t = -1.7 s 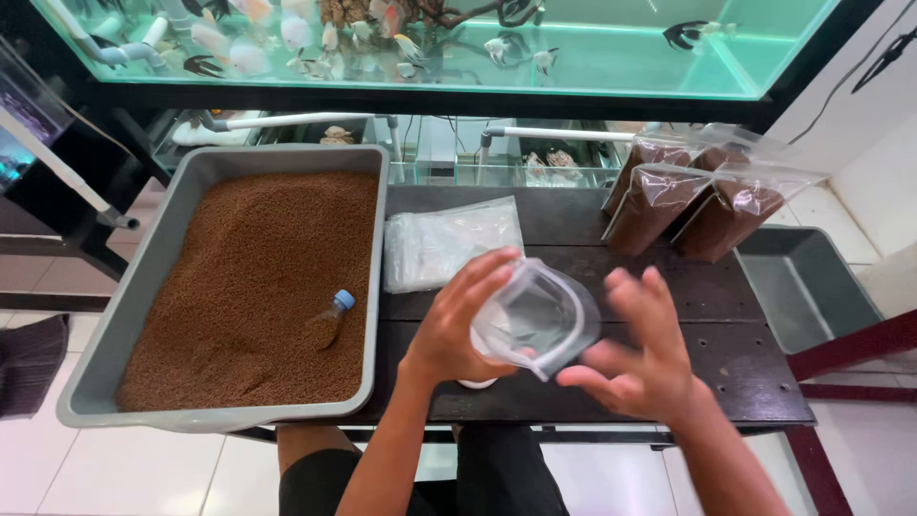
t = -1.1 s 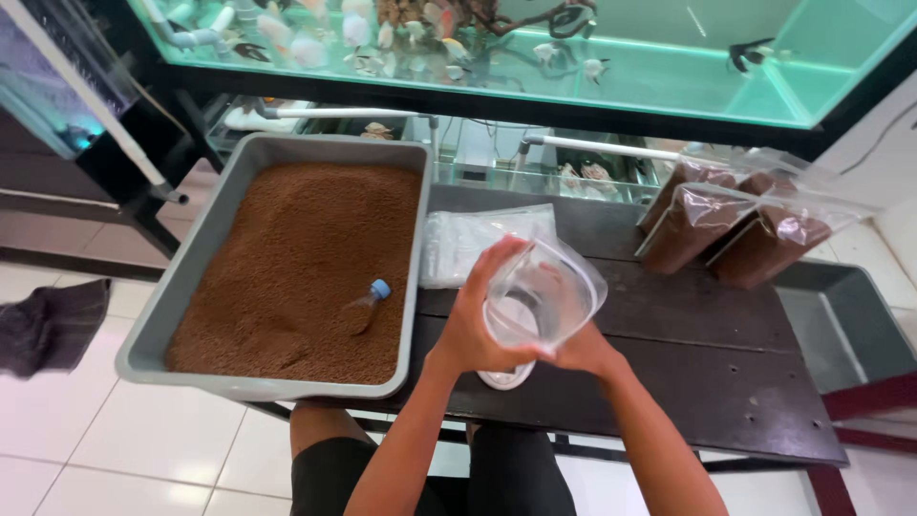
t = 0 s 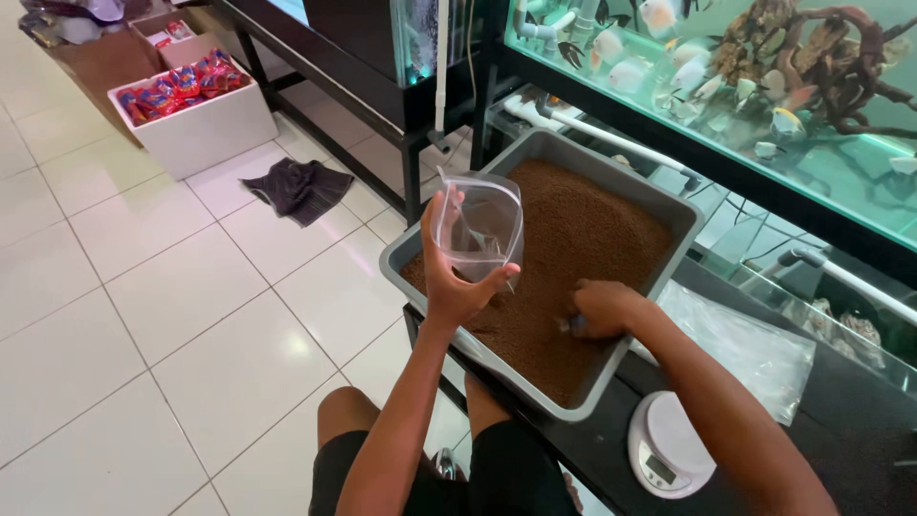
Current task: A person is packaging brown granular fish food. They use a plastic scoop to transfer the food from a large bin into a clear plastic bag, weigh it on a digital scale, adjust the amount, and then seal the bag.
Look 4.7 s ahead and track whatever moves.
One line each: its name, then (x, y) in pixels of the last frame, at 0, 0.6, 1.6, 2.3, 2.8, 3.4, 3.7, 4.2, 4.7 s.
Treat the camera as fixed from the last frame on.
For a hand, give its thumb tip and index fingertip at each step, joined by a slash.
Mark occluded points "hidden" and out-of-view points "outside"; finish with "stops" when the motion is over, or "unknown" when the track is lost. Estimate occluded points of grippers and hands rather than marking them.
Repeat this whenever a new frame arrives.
clear plastic zip bag: (479, 229) (509, 239) (534, 243) (534, 227) (531, 243) (545, 231) (548, 229) (541, 227) (541, 232)
clear plastic scoop with blue cap: (569, 324) (557, 292) (626, 209) (627, 220) (562, 305) (640, 198) (587, 204) (582, 311) (597, 280)
left hand: (521, 269)/(434, 189) (532, 273)/(467, 220) (556, 288)/(517, 216) (555, 265)/(505, 195) (551, 284)/(504, 213) (565, 277)/(518, 200) (562, 269)/(523, 200) (552, 267)/(519, 202) (552, 270)/(516, 203)
right hand: (572, 336)/(580, 316) (561, 304)/(561, 293) (655, 227)/(636, 192) (648, 238)/(644, 213) (566, 314)/(574, 309) (666, 216)/(658, 180) (628, 226)/(600, 186) (582, 320)/(587, 312) (612, 288)/(598, 266)

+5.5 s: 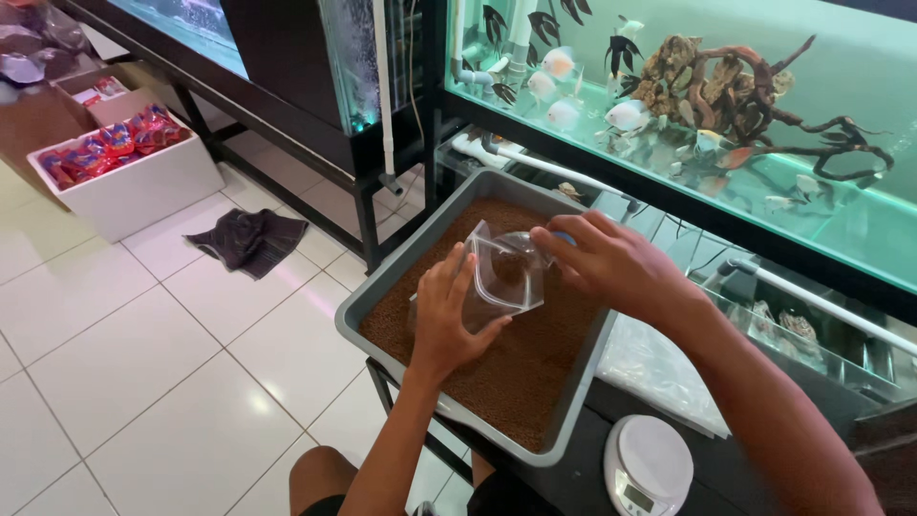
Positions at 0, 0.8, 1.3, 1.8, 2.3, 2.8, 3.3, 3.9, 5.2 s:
clear plastic zip bag: (499, 280) (482, 271) (493, 277) (499, 284) (495, 280) (492, 276) (497, 279) (483, 272) (494, 278)
clear plastic scoop with blue cap: (527, 251) (508, 356) (586, 245) (525, 261) (550, 310) (528, 327) (579, 238) (576, 226) (565, 230)
left hand: (511, 318)/(474, 253) (502, 307)/(452, 249) (510, 319)/(465, 253) (515, 324)/(477, 255) (510, 321)/(467, 253) (509, 317)/(463, 254) (509, 318)/(471, 258) (501, 307)/(453, 249) (512, 316)/(468, 253)
right hand: (566, 268)/(540, 239) (512, 369)/(509, 362) (613, 263)/(606, 227) (565, 277)/(543, 246) (571, 320)/(570, 304) (538, 342)/(526, 322) (614, 258)/(595, 228) (604, 254)/(597, 217) (592, 245)/(581, 208)

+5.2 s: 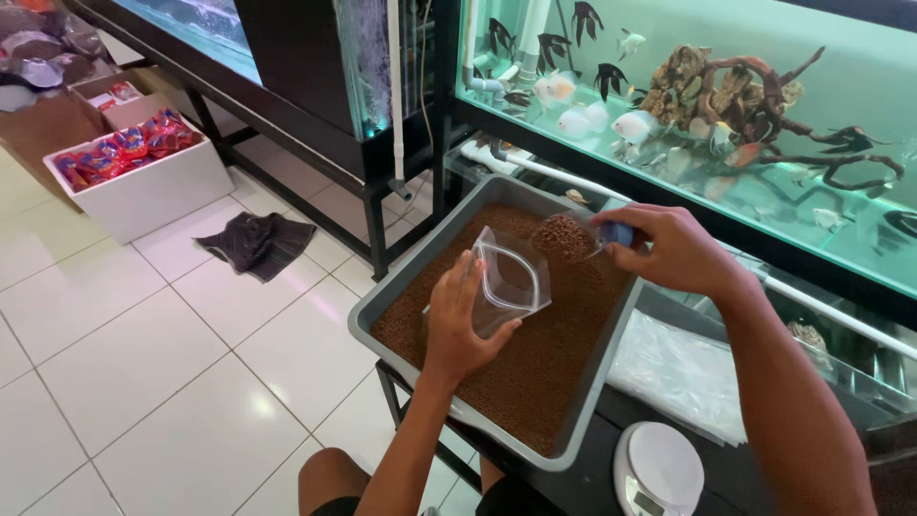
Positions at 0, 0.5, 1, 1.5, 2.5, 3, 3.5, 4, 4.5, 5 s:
clear plastic zip bag: (506, 284) (505, 282) (495, 275) (493, 271) (498, 275) (498, 272) (503, 274) (507, 281) (491, 270) (490, 273)
clear plastic scoop with blue cap: (577, 236) (566, 228) (537, 349) (560, 302) (580, 227) (521, 349) (585, 249) (539, 258) (536, 297) (538, 321)
left hand: (523, 322)/(481, 258) (523, 323)/(479, 259) (513, 313)/(466, 255) (512, 311)/(462, 253) (517, 314)/(469, 252) (516, 311)/(467, 251) (515, 312)/(474, 257) (523, 321)/(480, 254) (508, 309)/(458, 251) (506, 309)/(458, 252)
right hand: (604, 251)/(593, 215) (600, 255)/(587, 215) (536, 360)/(545, 345) (572, 309)/(562, 286) (603, 250)/(592, 216) (528, 361)/(526, 353) (619, 262)/(604, 238) (571, 276)/(547, 249) (551, 305)/(541, 285) (547, 329)/(534, 309)

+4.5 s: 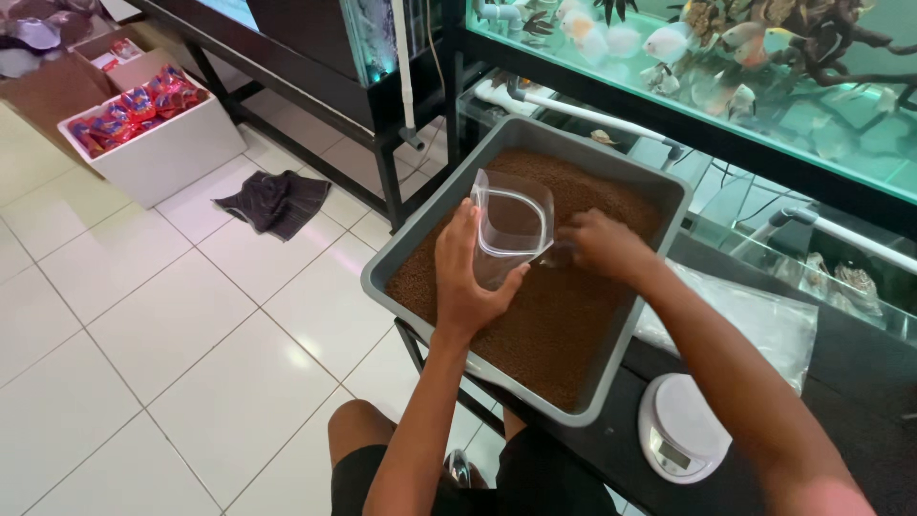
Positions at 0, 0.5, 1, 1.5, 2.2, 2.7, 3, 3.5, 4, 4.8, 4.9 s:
clear plastic zip bag: (510, 226) (509, 229) (526, 236) (526, 236) (518, 227) (525, 230) (527, 236) (522, 230) (523, 232) stops
clear plastic scoop with blue cap: (559, 251) (562, 277) (616, 185) (597, 162) (559, 298) (621, 188) (571, 201) (583, 275) (562, 296) (568, 202) (574, 189)
left hand: (529, 267)/(473, 207) (527, 267)/(473, 207) (537, 275)/(497, 215) (538, 277)/(498, 215) (537, 272)/(487, 206) (536, 272)/(497, 215) (537, 274)/(497, 216) (538, 275)/(489, 210) (539, 274)/(491, 208) (538, 274)/(498, 215) (537, 274)/(496, 214)
right hand: (576, 259)/(565, 238) (571, 286)/(557, 265) (660, 202)/(636, 169) (626, 190)/(618, 143) (571, 311)/(560, 298) (659, 209)/(642, 174) (612, 227)/(587, 178) (604, 282)/(591, 263) (570, 307)/(558, 290) (603, 227)/(583, 175) (608, 209)/(588, 170)

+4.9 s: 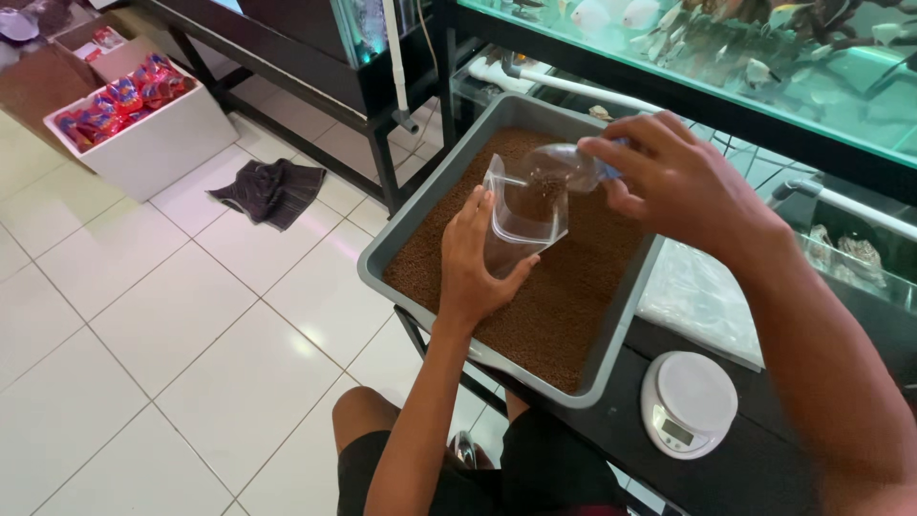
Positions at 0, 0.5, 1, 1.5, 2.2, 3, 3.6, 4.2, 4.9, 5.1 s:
clear plastic scoop with blue cap: (572, 166) (553, 294) (578, 262) (620, 163) (599, 207) (602, 242) (571, 175) (557, 277) (607, 219) (617, 165)
right hand: (607, 186)/(585, 146) (561, 301)/(566, 292) (593, 268)/(579, 245) (668, 179)/(639, 148) (624, 224)/(614, 193) (626, 249)/(610, 219) (613, 196)/(586, 149) (569, 285)/(556, 273) (641, 226)/(618, 204) (657, 182)/(639, 149)

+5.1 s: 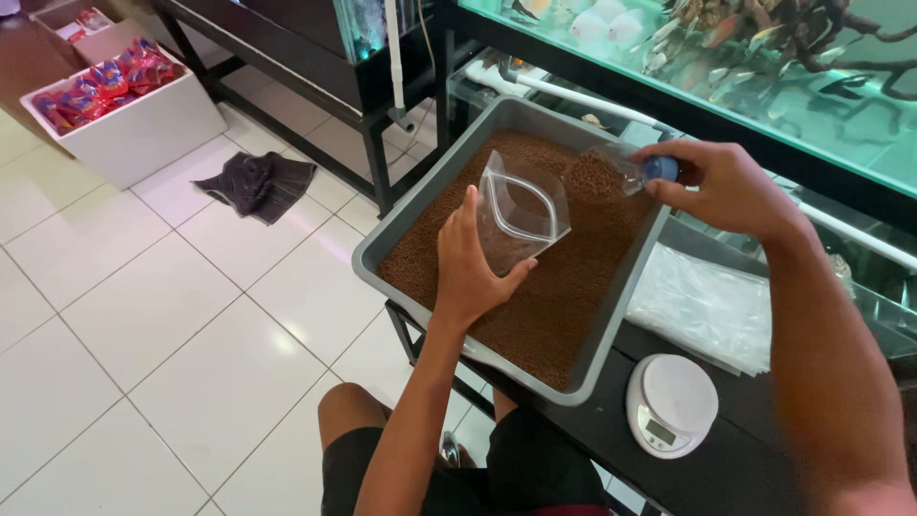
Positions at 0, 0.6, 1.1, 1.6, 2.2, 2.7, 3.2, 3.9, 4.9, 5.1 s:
clear plastic zip bag: (520, 209) (521, 213) (509, 210) (515, 212) (519, 222) (486, 214) (488, 213) (516, 217) stops
clear plastic scoop with blue cap: (613, 172) (578, 152) (523, 310) (589, 258) (550, 193) (574, 191) (519, 314) (618, 172) (548, 296) (524, 314)
left hand: (534, 260)/(474, 190) (526, 264)/(469, 188) (514, 265)/(456, 190) (520, 262)/(465, 197) (528, 266)/(469, 198) (515, 250)/(418, 193) (508, 248)/(425, 190) (527, 260)/(456, 191) stops
right hand: (651, 190)/(634, 157) (613, 176)/(601, 137) (536, 327)/(541, 318) (624, 264)/(596, 240) (587, 216)/(561, 171) (602, 211)/(591, 171) (525, 330)/(527, 325) (661, 191)/(638, 157) (565, 298)/(567, 284) (536, 329)/(541, 319)

